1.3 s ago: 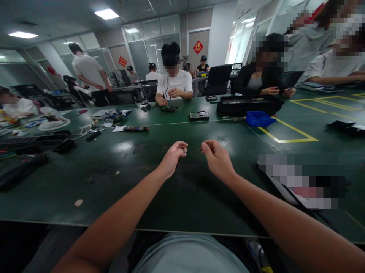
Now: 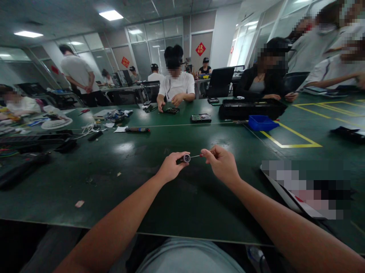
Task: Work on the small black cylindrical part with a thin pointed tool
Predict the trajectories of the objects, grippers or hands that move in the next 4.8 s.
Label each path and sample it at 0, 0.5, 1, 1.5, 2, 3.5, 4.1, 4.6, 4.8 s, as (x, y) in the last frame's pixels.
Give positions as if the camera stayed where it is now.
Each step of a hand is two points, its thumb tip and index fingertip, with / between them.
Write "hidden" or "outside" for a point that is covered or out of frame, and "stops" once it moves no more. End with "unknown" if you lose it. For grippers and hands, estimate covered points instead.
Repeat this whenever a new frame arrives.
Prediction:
right hand: (202, 149)/(207, 159) (202, 150)/(205, 157) (202, 149)/(204, 154) (206, 148)/(205, 152) (206, 149)/(202, 146) (210, 143)/(207, 147) (204, 147)/(204, 152) (207, 147)/(204, 149) (206, 146)/(202, 153)

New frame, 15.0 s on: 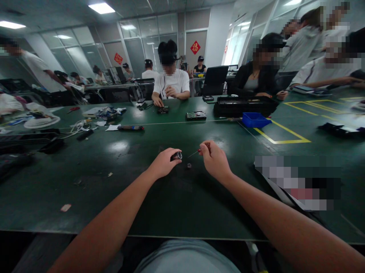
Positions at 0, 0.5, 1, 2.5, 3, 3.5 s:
small black cylindrical part with silver rim: (177, 156) (177, 155) (185, 164) hidden hidden (45, 166)
left hand: (181, 161)/(183, 152) (186, 158)/(186, 158) (188, 169)/(188, 167) unknown

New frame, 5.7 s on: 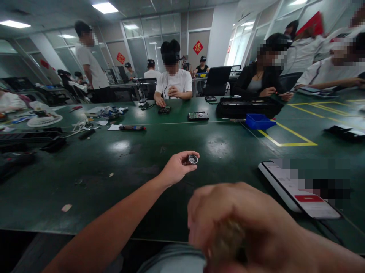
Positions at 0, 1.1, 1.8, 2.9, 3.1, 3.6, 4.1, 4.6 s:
small black cylindrical part with silver rim: (191, 159) (183, 157) stops
left hand: (197, 167)/(199, 156) (187, 163)/(190, 152) stops

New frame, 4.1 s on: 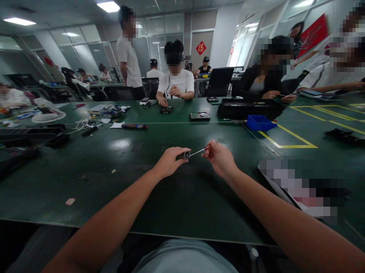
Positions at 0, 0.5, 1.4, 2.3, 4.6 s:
small black cylindrical part with silver rim: (184, 155) (184, 157) (182, 158) (199, 166) hidden
small metallic inner insert: hidden hidden (193, 165) (205, 169) hidden
left hand: (187, 161)/(192, 151) (187, 162)/(191, 152) (185, 163)/(189, 154) (204, 170)/(206, 165) unknown
right hand: (210, 139)/(208, 146) (209, 142)/(206, 146) (205, 146)/(203, 148) (210, 143)/(208, 144) (203, 146)/(200, 149)

